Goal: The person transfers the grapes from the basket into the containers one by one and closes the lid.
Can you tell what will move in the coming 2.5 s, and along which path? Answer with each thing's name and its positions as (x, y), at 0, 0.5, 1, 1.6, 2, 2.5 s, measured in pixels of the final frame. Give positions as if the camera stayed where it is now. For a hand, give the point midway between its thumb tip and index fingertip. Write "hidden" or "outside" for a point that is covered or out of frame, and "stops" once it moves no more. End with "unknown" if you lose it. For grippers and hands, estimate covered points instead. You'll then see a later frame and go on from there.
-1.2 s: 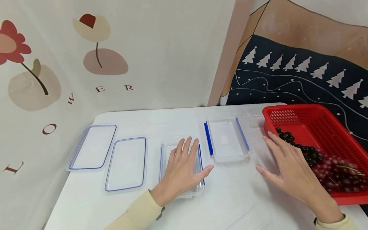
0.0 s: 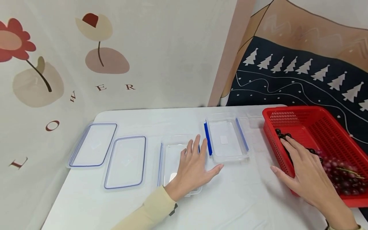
left hand: (208, 152) (212, 152) (213, 147) stops
right hand: (272, 153) (277, 152) (283, 152) (293, 153) (300, 153) (308, 152)

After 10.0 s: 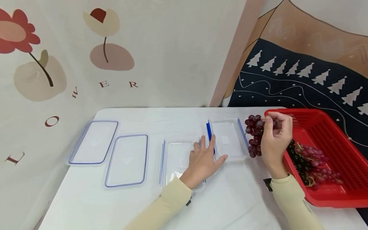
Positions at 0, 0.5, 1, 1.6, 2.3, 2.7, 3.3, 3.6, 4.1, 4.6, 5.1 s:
dark purple grape bunch: (255, 134) (247, 133) (236, 139) (224, 147) stops
right hand: (265, 114) (254, 116) (235, 128) (218, 143) (224, 147) (226, 145) (229, 144) (227, 147) (230, 146) (224, 148) (224, 149)

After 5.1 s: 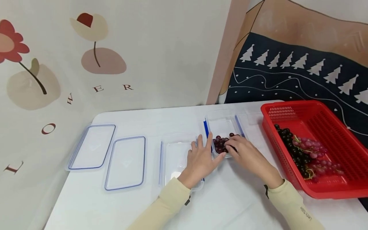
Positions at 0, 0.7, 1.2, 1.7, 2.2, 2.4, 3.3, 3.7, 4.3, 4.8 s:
pink-red grape bunch: (312, 147) (312, 147) (312, 147) (312, 147) (312, 147) (312, 147) (312, 147) (310, 147) (320, 144) (325, 143)
right hand: (221, 147) (233, 142) (247, 144) (263, 143) (277, 138) (281, 137) (296, 138) (300, 145) (314, 143) (323, 136)

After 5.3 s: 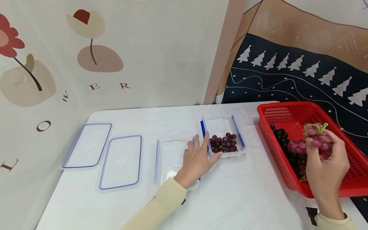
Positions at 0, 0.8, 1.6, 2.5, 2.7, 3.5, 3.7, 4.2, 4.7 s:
pink-red grape bunch: (313, 141) (258, 130) (235, 121) (219, 127) (218, 130) (218, 133) (217, 132) (220, 132) (220, 132)
right hand: (311, 133) (255, 123) (232, 116) (214, 127) (213, 128) (215, 131) (216, 130) (225, 126) (239, 125)

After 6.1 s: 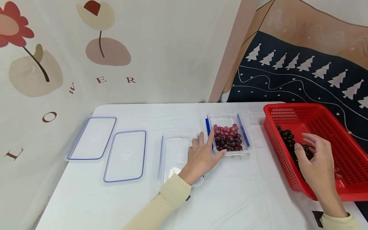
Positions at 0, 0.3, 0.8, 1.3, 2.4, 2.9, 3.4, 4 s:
pink-red grape bunch: (338, 174) hidden hidden hidden hidden hidden (324, 162) (339, 154)
right hand: (297, 140) (304, 142) (315, 145) (317, 148) unknown

